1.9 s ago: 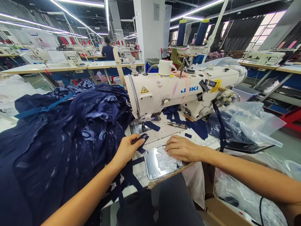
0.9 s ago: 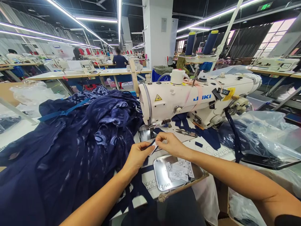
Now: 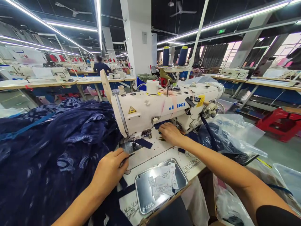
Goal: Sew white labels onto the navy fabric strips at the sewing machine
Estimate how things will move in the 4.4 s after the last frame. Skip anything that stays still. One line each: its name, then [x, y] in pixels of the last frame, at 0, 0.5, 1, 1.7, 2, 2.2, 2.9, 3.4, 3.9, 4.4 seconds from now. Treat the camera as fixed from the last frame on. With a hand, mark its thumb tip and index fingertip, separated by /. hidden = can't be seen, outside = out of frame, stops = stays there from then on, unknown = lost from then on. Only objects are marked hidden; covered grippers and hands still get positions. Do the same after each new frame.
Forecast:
long navy fabric strip: [124, 161] [137, 156] [135, 158] [134, 160] [136, 158] [137, 166] [132, 170] [131, 170] [135, 165] [134, 171]
short navy fabric piece: [144, 143] [144, 143] [147, 145] [138, 154] [139, 153] [139, 155] [139, 155] [135, 148] [139, 154] [139, 154]
left hand: [129, 158]/[131, 162] [134, 159]/[135, 163] [131, 163]/[132, 166] [131, 163]/[132, 164] [133, 161]/[135, 160] [135, 166]/[136, 168] [134, 168]/[138, 170] [133, 169]/[137, 170] [136, 171]/[139, 173] [137, 169]/[141, 170]
right hand: [161, 135]/[159, 136] [159, 129]/[157, 132] [153, 155]/[152, 150] [140, 153]/[141, 157] [140, 154]/[142, 158] [141, 153]/[142, 157] [141, 153]/[142, 157] [139, 156]/[137, 158] [142, 157]/[142, 160] [141, 155]/[142, 157]

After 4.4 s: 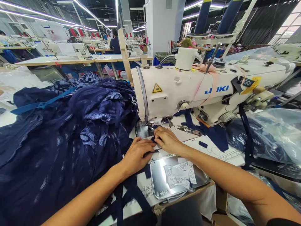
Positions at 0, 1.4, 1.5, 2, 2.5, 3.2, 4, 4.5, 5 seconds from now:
long navy fabric strip: [148, 154] [146, 137] [147, 137] [146, 142] [150, 142] [152, 142] [152, 136] [153, 135] [153, 132]
short navy fabric piece: [154, 138] [156, 140] [156, 140] [155, 139] [154, 138] [153, 141] [150, 131] [150, 131] [149, 129]
left hand: [151, 153]/[155, 154] [155, 139]/[152, 141] [155, 139]/[152, 141] [151, 138]/[149, 141] [149, 144]/[148, 144] [150, 145]/[150, 147] [152, 144]/[155, 145] [152, 142]/[155, 141] [152, 138]/[155, 138]
right hand: [156, 139]/[157, 142] [153, 133]/[154, 136] [153, 134]/[154, 137] [154, 133]/[154, 137] [156, 139]/[156, 141] [155, 141]/[151, 141] [160, 137]/[152, 135] [161, 136]/[152, 132] [161, 133]/[152, 130]

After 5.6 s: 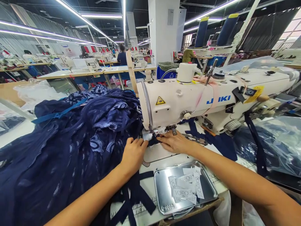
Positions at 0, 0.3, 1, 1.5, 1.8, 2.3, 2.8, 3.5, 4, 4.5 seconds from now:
long navy fabric strip: [150, 143] [147, 142] [153, 139] [154, 138] [154, 138] [154, 138] [153, 138] [153, 138] [151, 141] [152, 141]
left hand: [142, 146]/[147, 144] [140, 140]/[146, 138] [151, 143]/[152, 142] [152, 144]/[154, 145] [154, 142]/[154, 145] [154, 143]/[154, 145] [147, 149]/[155, 146] [145, 148]/[154, 145] [144, 143]/[153, 139] [147, 141]/[149, 135]
right hand: [162, 143]/[157, 139] [160, 147]/[156, 145] [159, 145]/[155, 145] [160, 145]/[155, 145] [161, 144]/[155, 144] [161, 145]/[156, 145] [160, 145]/[157, 145] [160, 146]/[157, 144] [160, 145]/[156, 138] [165, 149]/[166, 144]

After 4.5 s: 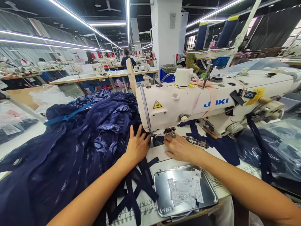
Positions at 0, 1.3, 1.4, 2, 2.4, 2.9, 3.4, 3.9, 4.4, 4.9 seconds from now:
left hand: [147, 143]/[150, 137] [147, 141]/[152, 137] [148, 141]/[152, 138] [148, 141]/[152, 137] [148, 139]/[152, 137] [148, 139]/[151, 137] [146, 140]/[150, 138] [145, 139]/[150, 137] [145, 139]/[146, 136] [139, 135]/[140, 135]
right hand: [165, 151]/[166, 146] [167, 146]/[167, 151] [167, 146]/[166, 151] [165, 147]/[165, 151] [164, 147]/[162, 150] [168, 143]/[166, 145] [171, 138]/[171, 142] [168, 138]/[169, 139] unknown

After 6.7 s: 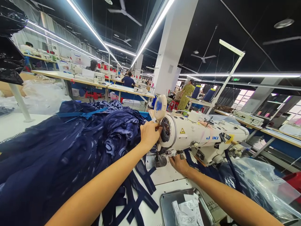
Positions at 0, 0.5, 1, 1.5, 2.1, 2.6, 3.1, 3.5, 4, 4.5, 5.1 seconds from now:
pile of navy garments: [86, 157] [86, 157] [79, 163] [87, 155] stops
left hand: [159, 128]/[161, 129] [154, 127]/[153, 129] [112, 123]/[104, 127] [162, 156]/[164, 156] [164, 155]/[161, 157] [179, 94]/[181, 95] [157, 132]/[158, 134] [160, 162]/[164, 164] [161, 184]/[166, 177] [178, 178]/[177, 166] [179, 174]/[176, 163]
right hand: [171, 156]/[170, 157] [170, 156]/[170, 157] [171, 156]/[170, 157] [172, 156]/[169, 156] [171, 155]/[168, 154] [172, 155]/[170, 156] [171, 155]/[169, 156] [171, 157]/[170, 158] [165, 160]/[162, 164] [176, 173]/[175, 177] [176, 169]/[175, 172]

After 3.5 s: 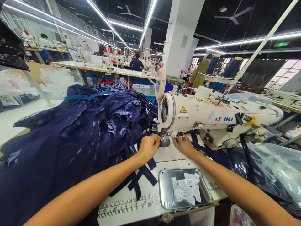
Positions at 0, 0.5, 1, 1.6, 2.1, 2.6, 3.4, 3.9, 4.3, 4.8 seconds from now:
left hand: [159, 143]/[164, 145] [158, 162]/[165, 156] [173, 158]/[174, 147] [175, 155]/[175, 145] [168, 153]/[171, 152] [161, 138]/[161, 140] [163, 136]/[162, 136] [163, 139]/[160, 138] [162, 141]/[160, 139] [164, 148]/[166, 147]
right hand: [174, 139]/[173, 140] [165, 142]/[162, 145] [172, 154]/[172, 157] [173, 150]/[172, 152] [168, 150]/[170, 153] [165, 137]/[164, 142] [162, 137]/[159, 137] [164, 137]/[164, 139] [162, 137]/[161, 135] [172, 150]/[172, 150]

